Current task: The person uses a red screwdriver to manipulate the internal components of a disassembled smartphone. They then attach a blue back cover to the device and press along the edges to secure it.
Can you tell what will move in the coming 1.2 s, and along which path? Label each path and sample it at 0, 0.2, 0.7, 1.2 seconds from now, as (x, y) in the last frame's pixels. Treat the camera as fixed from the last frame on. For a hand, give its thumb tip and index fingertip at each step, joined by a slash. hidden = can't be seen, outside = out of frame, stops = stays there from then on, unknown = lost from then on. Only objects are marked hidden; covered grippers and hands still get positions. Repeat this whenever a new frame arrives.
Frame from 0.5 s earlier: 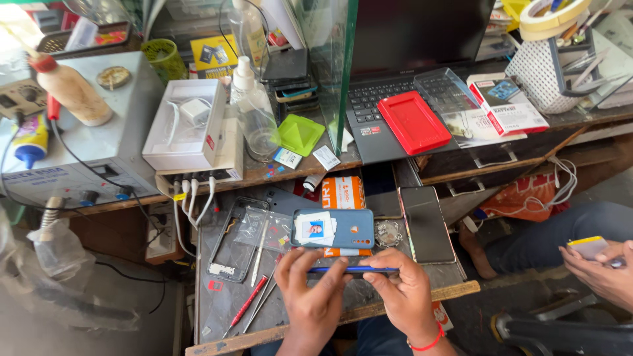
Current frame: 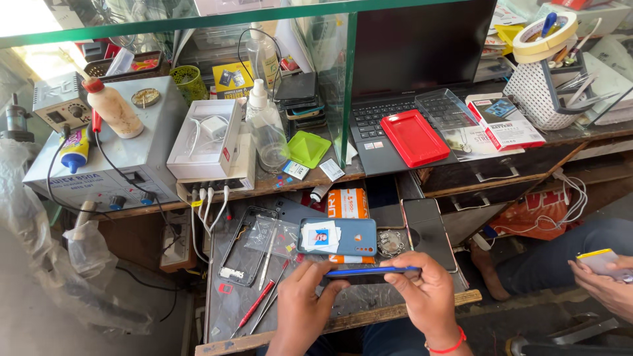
blue smartphone with black screen: (368, 274) (357, 265) (361, 274) (365, 271)
left hand: (346, 285)/(333, 266) (336, 279)/(330, 272) (343, 284)/(341, 277) (336, 290)/(331, 263)
right hand: (389, 275)/(394, 261) (392, 272)/(394, 245) (378, 279)/(382, 254) (387, 248)/(395, 224)

